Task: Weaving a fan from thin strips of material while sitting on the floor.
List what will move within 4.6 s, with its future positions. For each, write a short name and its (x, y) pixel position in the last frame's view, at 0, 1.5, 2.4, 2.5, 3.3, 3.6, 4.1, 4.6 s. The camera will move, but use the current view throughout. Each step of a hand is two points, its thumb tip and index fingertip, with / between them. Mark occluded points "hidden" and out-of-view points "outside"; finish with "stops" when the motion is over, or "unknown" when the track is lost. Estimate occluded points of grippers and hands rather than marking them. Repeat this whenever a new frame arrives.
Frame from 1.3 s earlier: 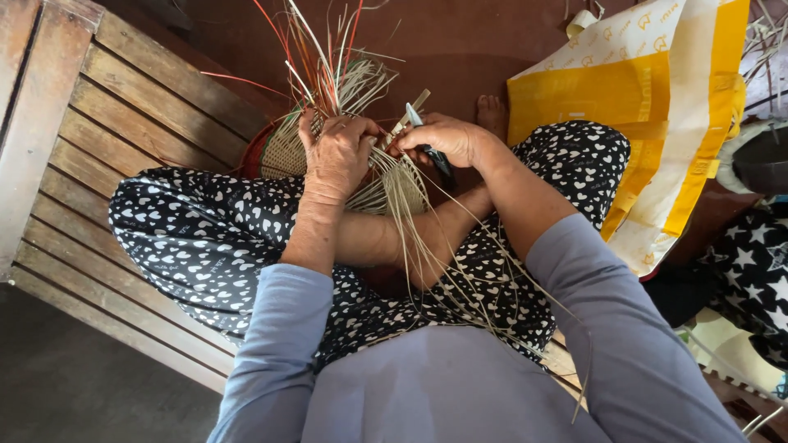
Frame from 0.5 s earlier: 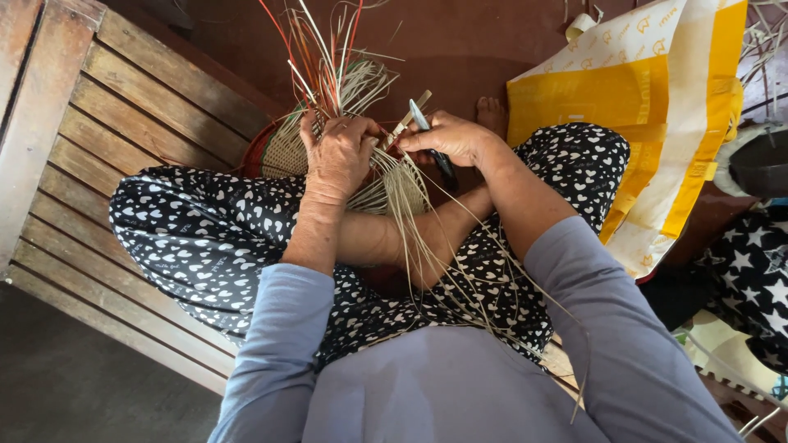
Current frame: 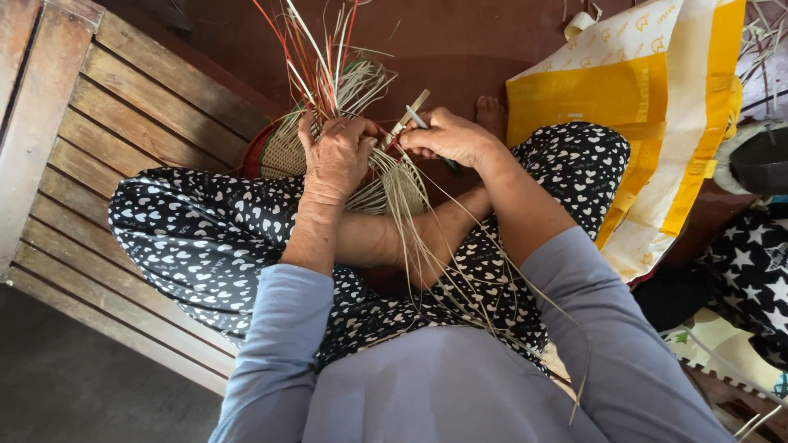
knife with dark handle: (435, 140) (447, 152) (449, 145) (448, 145) (454, 138) stops
left hand: (372, 143)/(371, 132) (385, 143)/(385, 138) (387, 140)/(389, 133) (388, 140)/(391, 133) (398, 147)/(393, 142) stops
right hand: (396, 142)/(403, 143) (412, 156)/(427, 161) (416, 164)/(421, 149) (415, 164)/(420, 149) (412, 160)/(419, 142) (412, 158)/(417, 135) (413, 158)/(412, 137) (409, 159)/(416, 144)

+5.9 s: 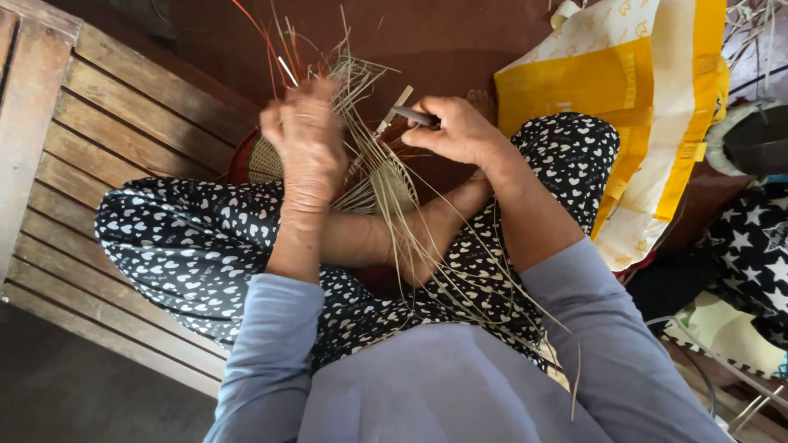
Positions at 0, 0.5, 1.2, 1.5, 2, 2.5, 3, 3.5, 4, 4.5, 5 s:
knife with dark handle: (436, 123) (420, 135) (417, 127) (409, 133) (419, 127) (413, 131) (409, 135) (414, 137) (416, 136) (412, 129) (452, 132)
left hand: (335, 128)/(337, 96) (340, 144)/(364, 140) (344, 136)/(361, 137) (345, 135)/(361, 138) (342, 131)/(359, 134) (343, 132)/(358, 134) (341, 130)/(358, 130) (315, 110)/(318, 84) (319, 113)/(323, 87) (353, 126)/(366, 116) (355, 147)/(366, 146)
right hand: (409, 139)/(411, 124) (393, 144)/(391, 142) (379, 139)/(390, 137) (372, 147)/(384, 140) (391, 140)/(393, 136) (381, 142)/(387, 141) (376, 147)/(384, 143) (395, 153)/(395, 151) (394, 148)/(391, 146) (377, 138)/(393, 143) (407, 149)/(416, 142)

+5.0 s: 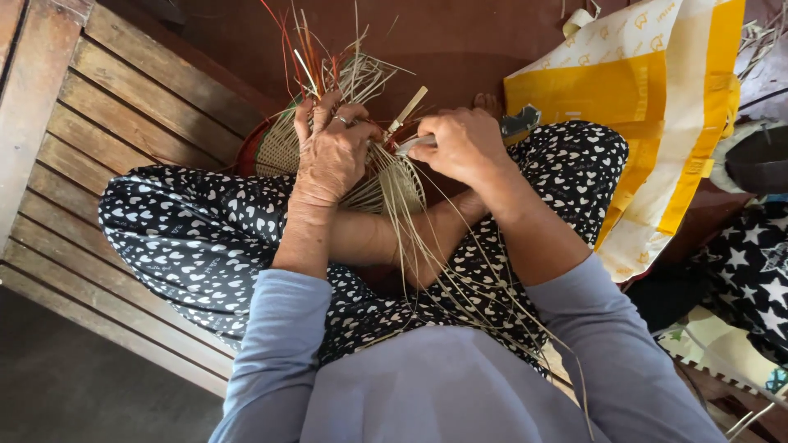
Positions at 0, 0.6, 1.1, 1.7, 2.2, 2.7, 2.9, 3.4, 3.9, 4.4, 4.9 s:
knife with dark handle: (462, 133) (458, 138) (451, 143) (455, 135) (454, 141) (446, 142) (437, 140) (444, 126) (437, 125) (435, 129) (431, 133)
left hand: (362, 143)/(373, 142) (366, 142)/(372, 141) (368, 140)/(372, 141) (385, 153)/(377, 142) (381, 149)/(377, 139) (384, 153)/(379, 138) (383, 152)/(379, 134) (388, 139)/(387, 131) (385, 136)/(383, 129) stops
right hand: (416, 148)/(425, 142) (413, 147)/(427, 137) (410, 147)/(423, 138) (414, 142)/(428, 130) (405, 146)/(423, 135) (401, 148)/(415, 139) (396, 146)/(409, 140) (415, 128)/(425, 123) (416, 128)/(421, 115) (407, 120)/(417, 137) (403, 127)/(416, 141)

